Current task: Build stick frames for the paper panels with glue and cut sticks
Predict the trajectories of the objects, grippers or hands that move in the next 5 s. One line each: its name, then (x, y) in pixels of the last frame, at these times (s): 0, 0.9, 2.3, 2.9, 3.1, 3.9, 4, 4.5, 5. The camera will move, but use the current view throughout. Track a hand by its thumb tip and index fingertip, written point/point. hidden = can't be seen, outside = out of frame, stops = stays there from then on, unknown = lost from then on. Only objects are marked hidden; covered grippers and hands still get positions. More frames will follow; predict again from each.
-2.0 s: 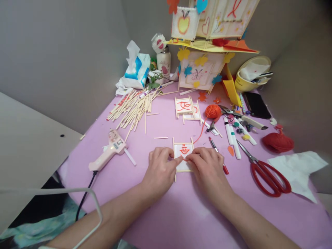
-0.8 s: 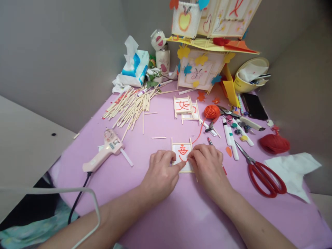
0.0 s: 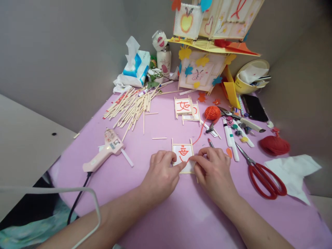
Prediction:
left hand: (175, 169)/(188, 163) (172, 167)/(183, 158) (174, 168)/(185, 162) (173, 169)/(185, 164) (173, 170)/(186, 164) (172, 167)/(183, 158) (172, 166)/(182, 158) (171, 166)/(183, 156) (170, 166)/(183, 155)
right hand: (196, 162)/(190, 159) (195, 164)/(188, 163) (195, 167)/(187, 165) (197, 162)/(190, 160) (198, 162)/(190, 157) (197, 164)/(189, 160) (197, 164)/(188, 160) (195, 166)/(188, 166) (192, 168)/(185, 165)

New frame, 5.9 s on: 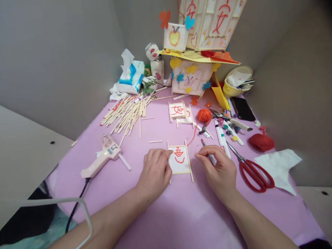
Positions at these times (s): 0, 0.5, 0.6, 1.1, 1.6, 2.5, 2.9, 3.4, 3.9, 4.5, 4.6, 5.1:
left hand: (166, 164)/(173, 153) (167, 164)/(175, 161) (168, 166)/(177, 162) (168, 167)/(177, 162) (168, 168)/(177, 162) (172, 174)/(181, 169) (171, 171)/(175, 154) (171, 172)/(175, 152) (171, 172)/(176, 153) (171, 171)/(176, 152) (172, 171)/(175, 152) (162, 156)/(164, 156)
right hand: (199, 154)/(201, 157) (195, 156)/(190, 159) (192, 159)/(188, 158) (191, 159)/(186, 158) (192, 160)/(187, 160) (193, 161)/(187, 161) (192, 164)/(186, 166) (193, 163)/(186, 164) (187, 168)/(180, 167) (187, 165)/(179, 160) (193, 161)/(186, 153) (229, 141)/(227, 141)

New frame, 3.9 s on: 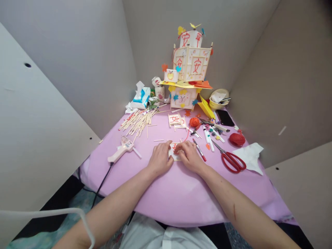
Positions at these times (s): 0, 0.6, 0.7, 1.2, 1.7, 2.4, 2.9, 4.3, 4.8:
left hand: (170, 156)/(173, 143) (170, 156)/(173, 142) (170, 156)/(172, 142) (164, 144)/(165, 145) (159, 140)/(159, 150) (159, 140)/(160, 149) (160, 140)/(163, 143) (178, 133)/(179, 133) (175, 134)/(175, 130)
right hand: (181, 152)/(176, 151) (180, 150)/(175, 146) (184, 147)/(179, 141) (206, 133)/(206, 134) (208, 131)/(209, 137) (252, 129)/(250, 129) (251, 137)/(254, 129) (228, 157)/(229, 159) (218, 153)/(218, 152)

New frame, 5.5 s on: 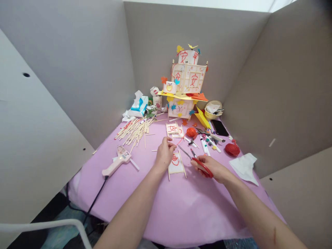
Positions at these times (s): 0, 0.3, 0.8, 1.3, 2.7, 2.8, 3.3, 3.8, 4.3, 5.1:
red-handled scissors: (197, 163) (195, 162) (194, 159) (208, 163) (226, 159) (226, 158) (224, 158) (219, 155) (221, 151) (221, 150)
short red yarn piece: (176, 145) (176, 144) (175, 143) (179, 144) (185, 148) (183, 146) (179, 143) (182, 147) (181, 147) (179, 145)
left hand: (174, 146)/(173, 140) (174, 146)/(172, 141) (175, 146)/(172, 141) (177, 146)/(175, 141) (182, 151)/(184, 146) (180, 149)/(181, 144) (178, 147)/(178, 142) (181, 151)/(182, 146) (179, 150)/(182, 150) (177, 148)/(178, 141)
right hand: (189, 163)/(196, 167) (188, 161)/(195, 167) (187, 159)/(194, 163) (198, 163)/(205, 164) (222, 159)/(227, 158) (222, 159)/(227, 158) (219, 159)/(223, 158) (216, 157)/(220, 155) (216, 151)/(220, 148) (213, 151)/(215, 148)

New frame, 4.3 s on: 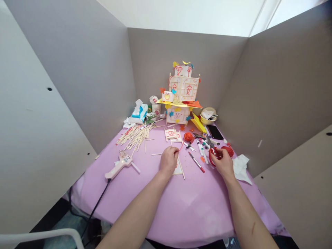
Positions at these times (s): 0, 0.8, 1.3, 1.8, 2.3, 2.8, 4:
red-handled scissors: (214, 151) (213, 150) (194, 151) (192, 161) stops
short red yarn piece: (179, 149) (177, 147) (172, 145) (172, 147) stops
left hand: (177, 153)/(180, 152) (176, 150)/(176, 144) (170, 147)/(169, 140) (170, 148)/(168, 141) stops
right hand: (211, 153)/(215, 150) (209, 153)/(211, 150) (189, 154)/(191, 153) (189, 164)/(192, 163) (187, 162)/(191, 163) stops

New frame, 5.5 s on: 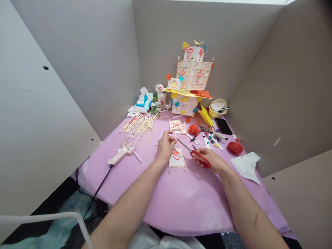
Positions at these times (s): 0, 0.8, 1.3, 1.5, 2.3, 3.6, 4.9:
red-handled scissors: (195, 154) (210, 148) (214, 152) stops
pink hot glue gun: (122, 151) (122, 151) (122, 151) (122, 151) (122, 151) (157, 154) (165, 156)
short red yarn piece: (176, 139) (180, 143) (177, 149) (179, 152) (179, 152) (182, 157) (183, 155)
left hand: (175, 141)/(174, 133) (181, 144)/(180, 140) (180, 153)/(176, 146) (179, 156)/(176, 147) (174, 152)/(174, 145) (166, 158)/(161, 163) (172, 161)/(167, 167)
right hand: (191, 154)/(196, 158) (209, 150)/(212, 150) (198, 148)/(196, 146) (185, 152)/(182, 151) (185, 153)/(184, 154) (186, 157)/(185, 159) (186, 156)/(186, 158)

